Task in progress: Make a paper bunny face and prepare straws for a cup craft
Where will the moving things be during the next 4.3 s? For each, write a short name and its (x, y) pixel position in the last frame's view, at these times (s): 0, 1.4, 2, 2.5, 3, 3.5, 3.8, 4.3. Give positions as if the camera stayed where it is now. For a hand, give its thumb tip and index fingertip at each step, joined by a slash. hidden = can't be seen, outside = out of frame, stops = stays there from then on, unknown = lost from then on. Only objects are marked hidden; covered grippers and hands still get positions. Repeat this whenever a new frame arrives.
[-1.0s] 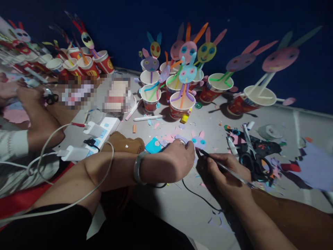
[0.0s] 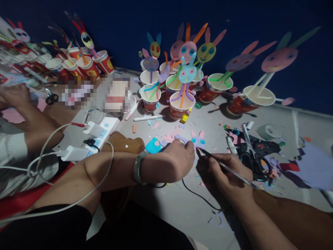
black pen: (227, 167) (237, 169) (228, 168) (243, 175) (226, 168) (224, 167) (222, 167) (257, 173)
right hand: (209, 158)/(209, 157) (218, 157)/(219, 156) (209, 157)/(210, 155) (220, 160)/(225, 160) (207, 157)/(208, 156) (206, 157)/(207, 155) (207, 157)/(207, 155) (237, 153)/(237, 154)

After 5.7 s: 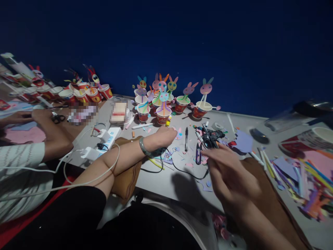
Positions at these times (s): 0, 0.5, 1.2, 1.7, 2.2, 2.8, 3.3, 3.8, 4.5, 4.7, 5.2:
left hand: (171, 135)/(172, 136) (177, 127)/(176, 128) (171, 149)/(173, 148) (153, 140)/(156, 140) unknown

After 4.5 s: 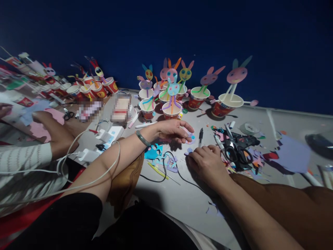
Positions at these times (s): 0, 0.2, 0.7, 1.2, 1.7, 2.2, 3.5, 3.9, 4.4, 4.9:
small purple paper circle: (190, 150) (189, 151) (194, 149) (195, 148) (212, 144) (207, 142) (191, 150) (194, 148) (196, 147) hidden
small purple paper circle: hidden (186, 155) (186, 155) (186, 155) (186, 155) (188, 152) (184, 138) (186, 142) hidden hidden
left hand: (191, 138)/(191, 132) (192, 142)/(192, 135) (195, 154)/(198, 146) (197, 148)/(194, 148) (183, 152)/(184, 152) (185, 154)/(184, 153) (181, 137)/(181, 137) (183, 141)/(183, 141) (176, 153)/(184, 154) (173, 147)/(173, 152)
right hand: (189, 154)/(191, 158) (189, 154)/(191, 154) (193, 149)/(193, 150) (194, 146)/(197, 156) (210, 141)/(213, 148) (205, 142)/(210, 146) (195, 157)/(190, 154) (192, 152)/(192, 148) (199, 147)/(199, 149) (189, 155)/(189, 156)

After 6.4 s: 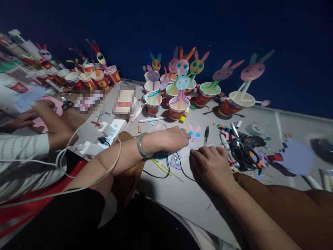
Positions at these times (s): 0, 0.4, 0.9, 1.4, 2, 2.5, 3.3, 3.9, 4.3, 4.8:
white marker with blue end: (224, 142) (224, 142) (224, 142) (227, 145) (232, 150) (224, 148) (205, 146) (218, 146) (211, 153) (211, 156)
left hand: (179, 143)/(181, 147) (178, 143)/(181, 148) (183, 142)/(182, 146) (179, 162)/(189, 155) (180, 161)/(185, 156) (180, 155)/(186, 153) (180, 155)/(187, 153) (177, 156)/(186, 155) (179, 158)/(187, 154) (180, 159)/(187, 155)
right hand: (194, 155)/(191, 151) (199, 153)/(195, 150) (234, 150)/(240, 149) (229, 151)/(234, 159) (232, 157)/(234, 153) (220, 157)/(211, 150) (199, 153)/(196, 150) (211, 150)/(210, 148) (201, 153)/(202, 149) (200, 153)/(203, 152)

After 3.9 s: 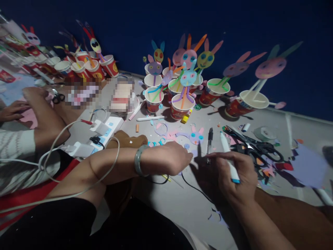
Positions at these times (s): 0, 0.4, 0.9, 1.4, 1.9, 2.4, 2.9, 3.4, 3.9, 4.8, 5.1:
white marker with blue end: (229, 158) (219, 165) (218, 167) (214, 165) stops
right hand: (216, 157)/(215, 154) (205, 158)/(205, 155) (203, 158)/(205, 157) (200, 158)/(203, 157) (201, 158)/(203, 158) (199, 158)/(201, 157) (199, 157)/(202, 158) stops

